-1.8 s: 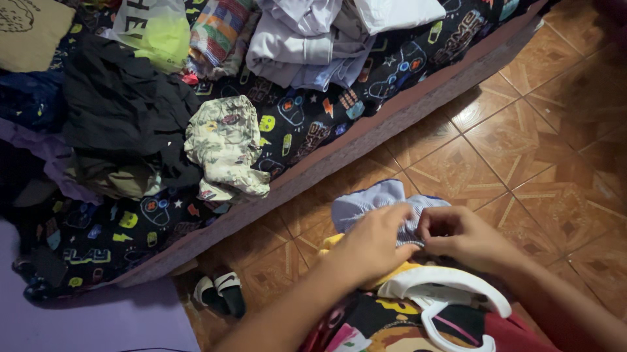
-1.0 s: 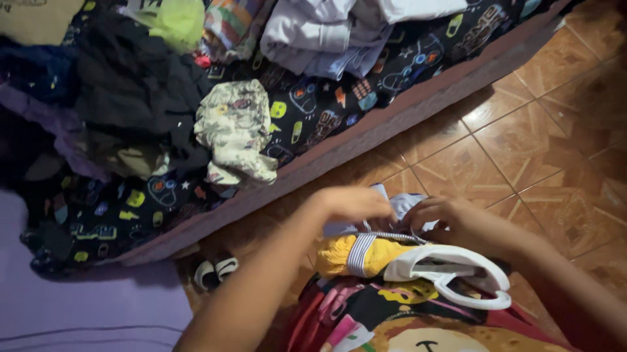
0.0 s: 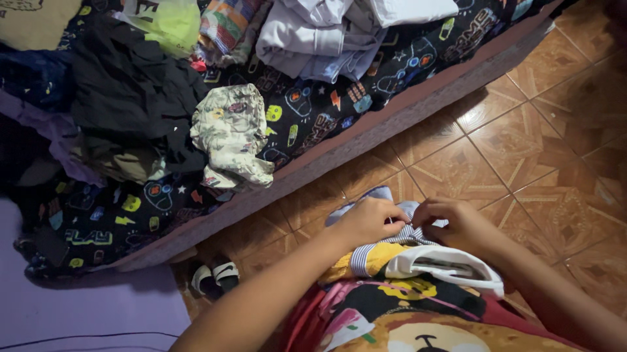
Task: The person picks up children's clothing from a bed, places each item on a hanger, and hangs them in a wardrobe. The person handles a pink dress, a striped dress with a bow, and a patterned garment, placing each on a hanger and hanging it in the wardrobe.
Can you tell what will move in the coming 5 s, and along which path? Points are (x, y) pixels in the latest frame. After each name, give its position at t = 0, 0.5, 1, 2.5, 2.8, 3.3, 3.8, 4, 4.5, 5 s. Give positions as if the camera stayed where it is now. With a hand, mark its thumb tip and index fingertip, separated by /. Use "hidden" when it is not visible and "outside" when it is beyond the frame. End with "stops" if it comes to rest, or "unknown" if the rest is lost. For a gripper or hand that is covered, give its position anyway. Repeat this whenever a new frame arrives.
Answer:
blue striped dress with bow and yellow sleeves: (400, 238) (397, 235) (396, 231) (408, 241) (412, 239) (412, 239) (413, 236) stops
white plastic hanger: (446, 268) (447, 268) (440, 269) (439, 275) (438, 277) (437, 276) (435, 273) (432, 274) (422, 271) (424, 276)
left hand: (403, 227)/(407, 222) (394, 217)/(399, 212) (395, 219)/(398, 210) (399, 232)/(401, 223) (403, 233)/(407, 218) (404, 235)/(413, 225) (402, 230)/(405, 221) (404, 232)/(405, 224) (391, 216)/(396, 212) (393, 217)/(401, 209)
right hand: (427, 234)/(415, 225) (425, 229)/(414, 220) (413, 222)/(406, 213) (418, 228)/(412, 222) (420, 227)/(411, 224) (422, 230)/(412, 226) (420, 227)/(410, 218) (423, 223)/(415, 204) (412, 219)/(408, 206) (414, 217)/(408, 217)

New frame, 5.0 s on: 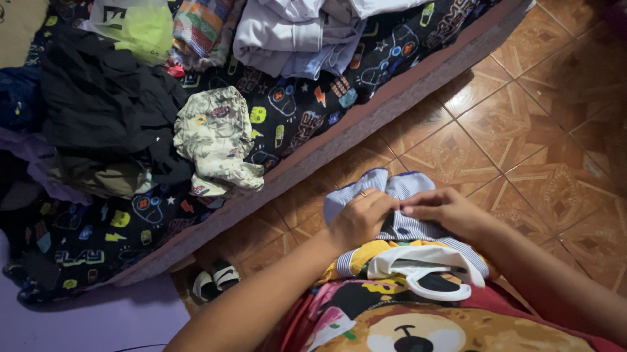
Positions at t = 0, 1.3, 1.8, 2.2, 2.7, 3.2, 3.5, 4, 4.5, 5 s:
blue striped dress with bow and yellow sleeves: (406, 228) (397, 223) (380, 235) (391, 214) (394, 177) (412, 143) (445, 121) (431, 130) (417, 104) (416, 86)
white plastic hanger: (421, 271) (428, 256) (411, 226) (398, 173) (397, 113) (413, 24) outside (399, 8) outside outside
left hand: (386, 214)/(393, 206) (385, 228)/(391, 222) (382, 210)/(391, 209) (379, 207)/(387, 188) (360, 157)/(362, 130) (330, 104)/(312, 60) (417, 123)/(377, 78) (381, 102)/(391, 104) (350, 92)/(365, 68) (358, 79)/(359, 56)
right hand: (408, 211)/(402, 211) (431, 217)/(418, 223) (439, 221)/(429, 223) (412, 175)/(404, 151) (425, 142)/(422, 118) (470, 108)/(470, 68) (486, 87)/(495, 54) (437, 163)/(435, 118) (461, 151)/(485, 124) (454, 142)/(459, 138)

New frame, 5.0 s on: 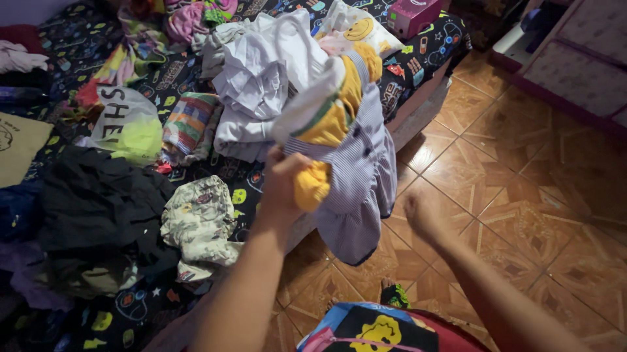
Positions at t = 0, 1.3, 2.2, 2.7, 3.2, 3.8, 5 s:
blue striped dress with bow and yellow sleeves: (351, 161) (386, 204) (591, 173) outside outside outside outside
white plastic hanger: (306, 88) (447, 112) outside outside outside outside outside
left hand: (306, 162)/(305, 146) (354, 158)/(353, 146) (540, 85)/(560, 86) (608, 112)/(619, 97) outside outside outside
right hand: (406, 197)/(410, 193) (422, 83)/(414, 94) outside outside outside outside outside

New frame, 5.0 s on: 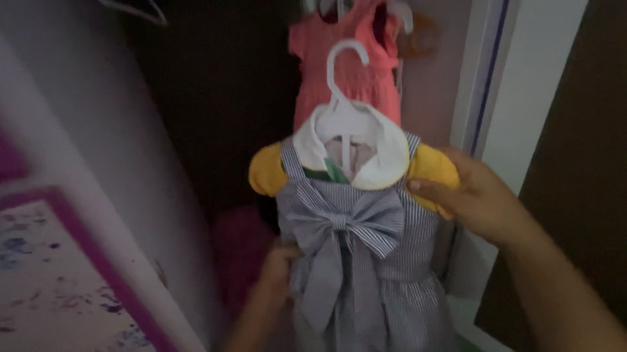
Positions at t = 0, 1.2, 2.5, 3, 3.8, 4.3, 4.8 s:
blue striped dress with bow and yellow sleeves: (358, 244) (332, 172) (331, 145) (334, 141) (342, 135) (353, 125) (353, 125)
white plastic hanger: (345, 115) (292, 15) outside outside outside outside outside
left hand: (302, 250)/(313, 226) (297, 188)/(287, 174) (295, 185)/(289, 166) (303, 187)/(296, 169) (311, 189)/(303, 172) (313, 195)/(306, 177) (315, 196)/(307, 179)
right hand: (416, 186)/(417, 175) (333, 55)/(340, 39) (335, 6)/outside (354, 25)/(366, 6) (361, 41)/(378, 11) (347, 186)/(333, 151) (345, 244)/(338, 221)

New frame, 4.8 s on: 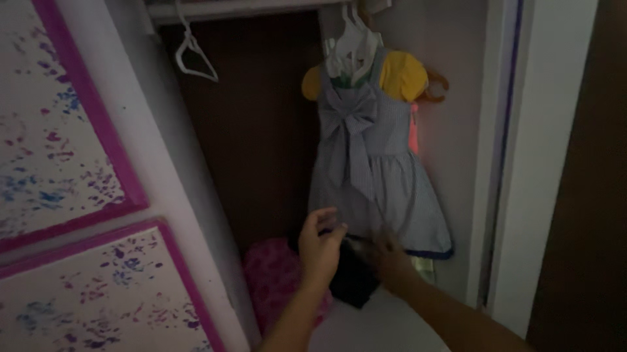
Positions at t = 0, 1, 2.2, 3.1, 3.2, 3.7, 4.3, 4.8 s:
left hand: (342, 227)/(333, 211) (367, 229)/(360, 204) unknown
right hand: (369, 274)/(361, 252) (377, 250)/(368, 242) unknown

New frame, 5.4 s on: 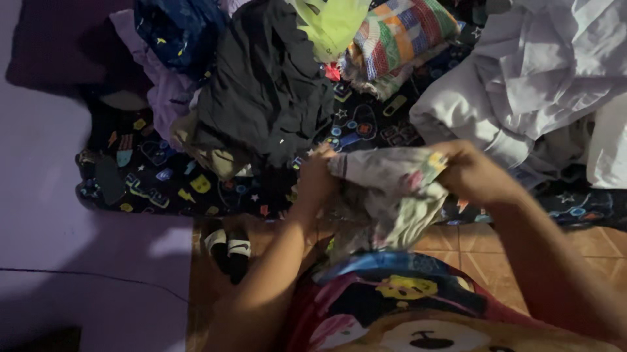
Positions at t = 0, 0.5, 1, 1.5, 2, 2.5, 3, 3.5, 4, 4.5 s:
cream patterned garment: (387, 196) (383, 174) (367, 176) (364, 170) (369, 159) (365, 133) (289, 127) (375, 204) (367, 171) (368, 176)
left hand: (345, 163)/(344, 154) (350, 129)/(358, 131) (339, 180)/(317, 152) (350, 152)/(341, 106) (298, 158)/(291, 137) (272, 137)/(257, 99) (183, 88)/(177, 78) (226, 132)/(245, 128) (278, 89)/(309, 102) (307, 121)/(314, 107)
right hand: (431, 181)/(408, 167) (384, 205)/(383, 166) (445, 140)/(422, 150) (380, 187)/(389, 143) (449, 118)/(439, 110) (492, 100)/(499, 86) (451, 141)/(445, 112) (499, 144)/(473, 131) (471, 151)/(491, 122) (440, 126)/(425, 124)

